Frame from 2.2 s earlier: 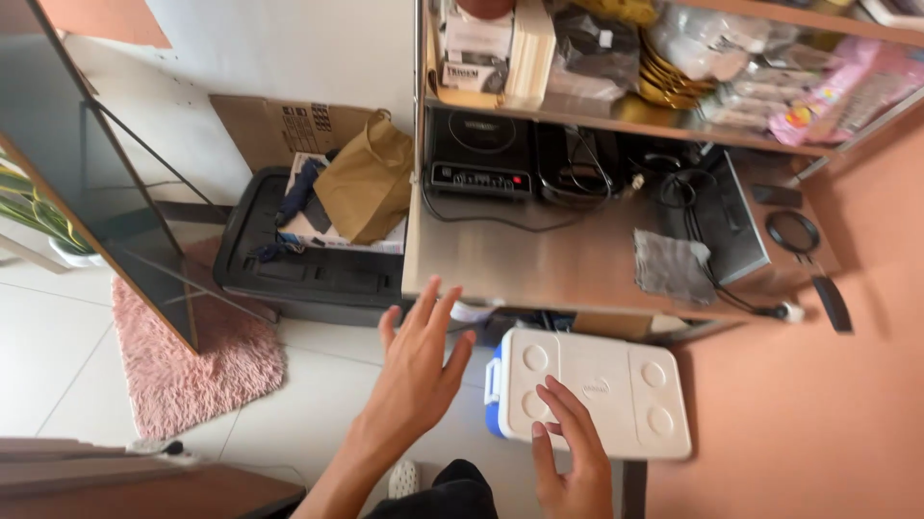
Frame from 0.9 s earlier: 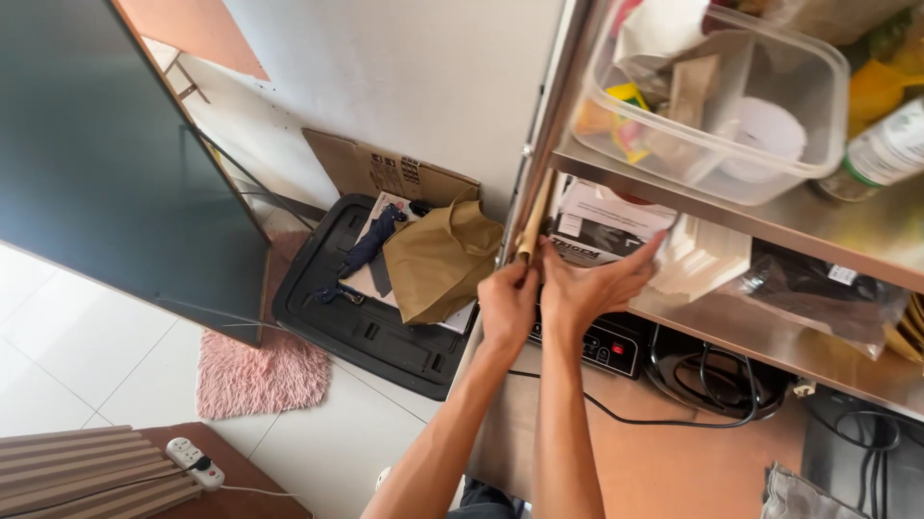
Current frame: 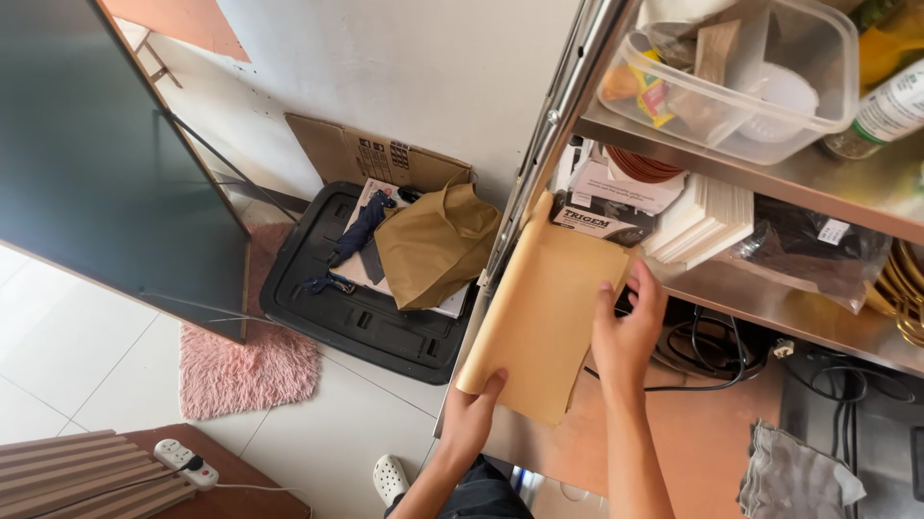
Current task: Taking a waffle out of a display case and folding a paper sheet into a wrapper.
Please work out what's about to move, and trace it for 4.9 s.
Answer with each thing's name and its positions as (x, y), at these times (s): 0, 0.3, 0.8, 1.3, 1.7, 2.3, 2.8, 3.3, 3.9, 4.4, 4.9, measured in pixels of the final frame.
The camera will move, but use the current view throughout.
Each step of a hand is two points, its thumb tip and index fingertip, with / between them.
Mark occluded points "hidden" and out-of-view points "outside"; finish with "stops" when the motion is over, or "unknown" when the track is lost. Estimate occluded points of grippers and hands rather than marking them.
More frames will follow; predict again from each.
curled stack of brown paper sheets: (541, 317) (532, 321) (550, 288) (558, 259) (564, 264) (544, 251) stops
left hand: (499, 369)/(503, 368) (505, 362)/(513, 365) (530, 329)/(534, 310) (531, 265)/(523, 249) (508, 298)/(502, 271) (480, 272)/(488, 251) (470, 274)/(485, 253) (466, 274)/(485, 253) (501, 280)/(492, 260) stops
right hand: (604, 284)/(637, 257) (548, 230)/(586, 200) (553, 212)/(595, 186) (582, 288)/(620, 271) (598, 330)/(608, 319) (501, 280)/(511, 261) (504, 284)/(512, 266) (513, 284)/(516, 268) (515, 282)/(517, 263) (509, 283)/(515, 263) (516, 279)/(518, 264)

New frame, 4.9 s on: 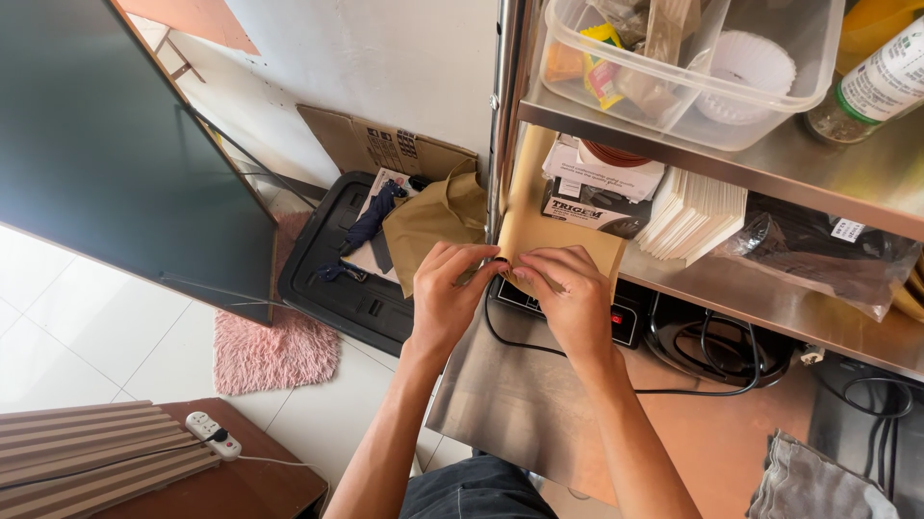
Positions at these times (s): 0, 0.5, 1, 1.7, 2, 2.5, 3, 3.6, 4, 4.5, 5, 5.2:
fresh newsprint-pattern brown paper sheet: hidden hidden hidden hidden (556, 262) (562, 266) (566, 258) (570, 281) (507, 370) (426, 388) (436, 398) (436, 407)
curled stack of brown paper sheets: (552, 236) (553, 237) (554, 237) (552, 245) (582, 244) (610, 276) (611, 273) (632, 269) (594, 245) (600, 229) (602, 217) (612, 207)
left hand: (501, 266)/(494, 249) (508, 267)/(492, 246) (508, 268)/(502, 238) (510, 279)/(501, 240) (501, 280)/(506, 240) (505, 279)/(517, 245) (505, 284)/(519, 252) (501, 318)/(516, 287) (414, 431)/(417, 402) (390, 475)/(386, 455) (391, 480)/(394, 450) (383, 478)/(384, 452)
right hand: (520, 269)/(523, 255) (527, 266)/(533, 262) (522, 275)/(531, 269) (507, 289)/(516, 287) (552, 273)/(548, 277) (528, 295)/(514, 284) (555, 280)/(552, 280) (594, 299)/(590, 289) (595, 287)/(576, 285) (584, 231)/(585, 222) (569, 216)/(560, 211) (578, 214)/(569, 213)

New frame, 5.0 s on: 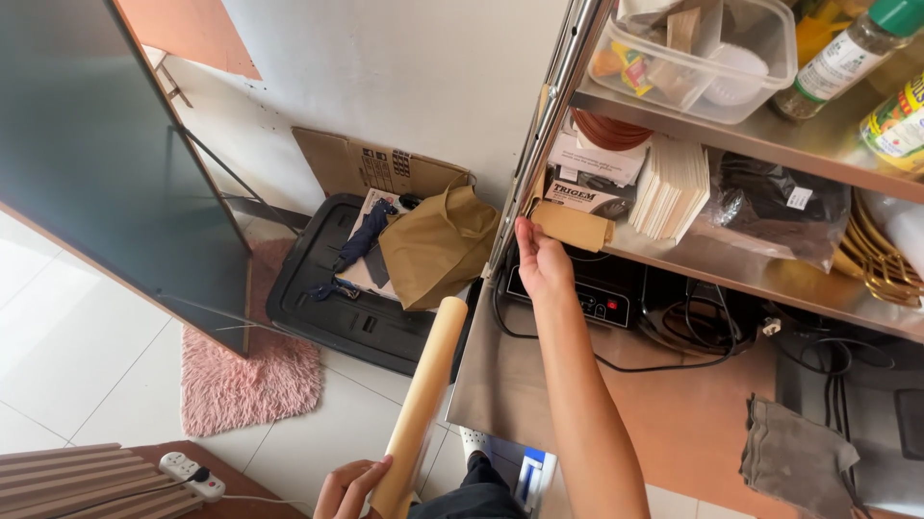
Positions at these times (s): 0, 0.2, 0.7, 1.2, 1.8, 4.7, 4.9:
fresh newsprint-pattern brown paper sheet: (423, 404) (422, 411) outside outside hidden hidden hidden
left hand: (382, 490)/(385, 459) (377, 486)/(378, 458) (332, 507)/(348, 498) outside outside unknown
right hand: (539, 225)/(531, 221) (547, 223)/(539, 223) (452, 437)/(390, 402) outside outside unknown

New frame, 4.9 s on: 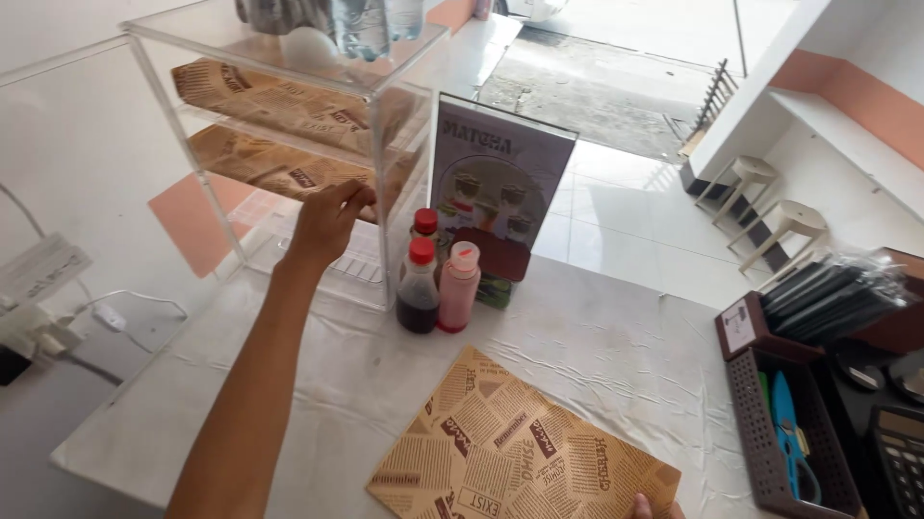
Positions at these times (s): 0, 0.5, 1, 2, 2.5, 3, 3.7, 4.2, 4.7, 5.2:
fresh newsprint-pattern brown paper sheet: hidden (516, 453) (510, 456) (481, 438) (481, 438) (481, 438) (481, 438) (481, 438) (481, 438) (481, 465)
used newsprint-pattern brown paper liner: (274, 163) (274, 163) (263, 263) (354, 513) (369, 515) outside outside hidden hidden hidden
clear acrylic display case door: (274, 180) (278, 176) (17, 330) stops
left hand: (366, 192)/(369, 196) (380, 207)/(374, 203) (205, 394)/(195, 364) outside outside outside outside unknown

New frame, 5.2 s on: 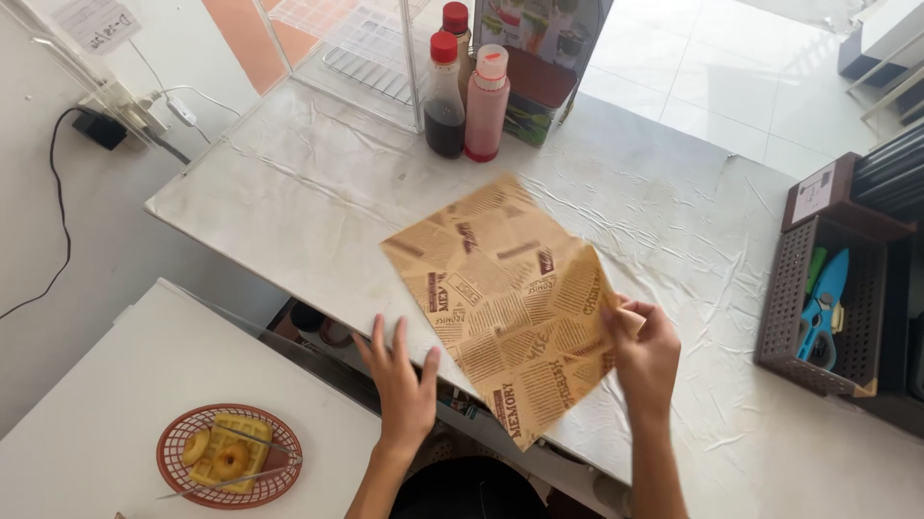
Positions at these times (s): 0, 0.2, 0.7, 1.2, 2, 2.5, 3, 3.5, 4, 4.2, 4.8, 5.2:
fresh newsprint-pattern brown paper sheet: (505, 306) (426, 355) (478, 318) (529, 372) (540, 369) (485, 367) (438, 323) (426, 326) (418, 342) (421, 338) (340, 224) (356, 143)
left hand: (432, 347)/(398, 318) (397, 348)/(373, 324) (347, 345)/(362, 334) (415, 390)/(419, 374) (472, 272)/(454, 255) (378, 269)/(382, 267) (327, 296)/(299, 273) (307, 315)/(287, 279) (305, 289)/(307, 273) (300, 288)/(307, 272) (197, 162)/(202, 142) (217, 191)/(171, 200)
right hand: (602, 315)/(610, 314) (495, 429)/(503, 426) (621, 331)/(615, 328) (625, 359)/(665, 309) (650, 357)/(655, 333) (599, 341)/(600, 320) (523, 307)/(527, 289) (507, 305)/(511, 289) (495, 311)/(499, 297) (516, 313)/(518, 299) (438, 305)/(435, 283) (388, 163)/(389, 133)

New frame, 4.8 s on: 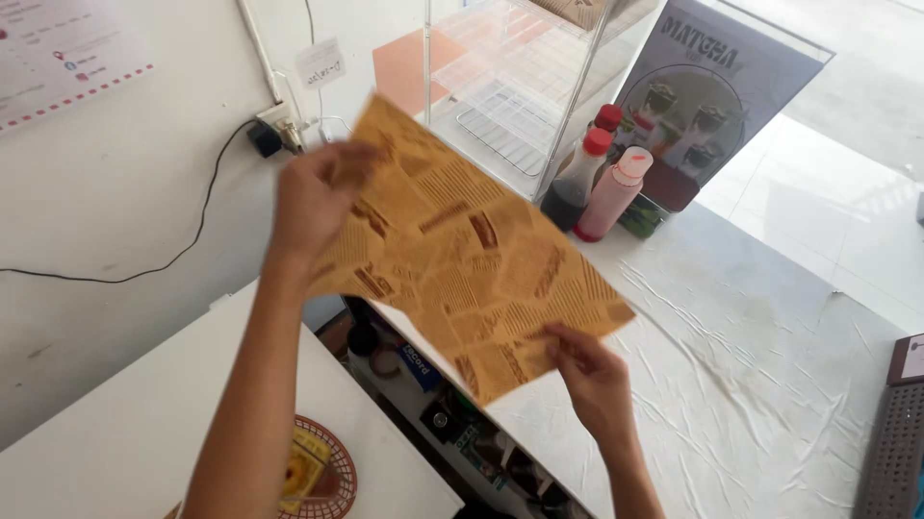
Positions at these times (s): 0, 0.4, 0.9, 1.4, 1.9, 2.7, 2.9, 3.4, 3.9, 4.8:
fresh newsprint-pattern brown paper sheet: (465, 252) (510, 178) (508, 254) (555, 185) (543, 158) (544, 122) (527, 110) (490, 98) (484, 69) (501, 55)
left hand: (377, 180)/(385, 162) (361, 204)/(310, 204) (425, 246)/(446, 235) (404, 199)/(394, 189) (437, 140)/(398, 99) (454, 86)/(439, 43) (542, 106)/(531, 75) (547, 58)/(538, 45) (555, 59)/(555, 48) (544, 36)/(556, 23)
right hand: (554, 347)/(552, 325) (555, 209)/(558, 181) (597, 255)/(586, 246) (643, 215)/(662, 172) (620, 207)/(646, 169) (595, 187)/(612, 158) (603, 154)/(609, 129) (550, 161)/(558, 138) (544, 151)/(551, 125) (529, 166)/(529, 137)

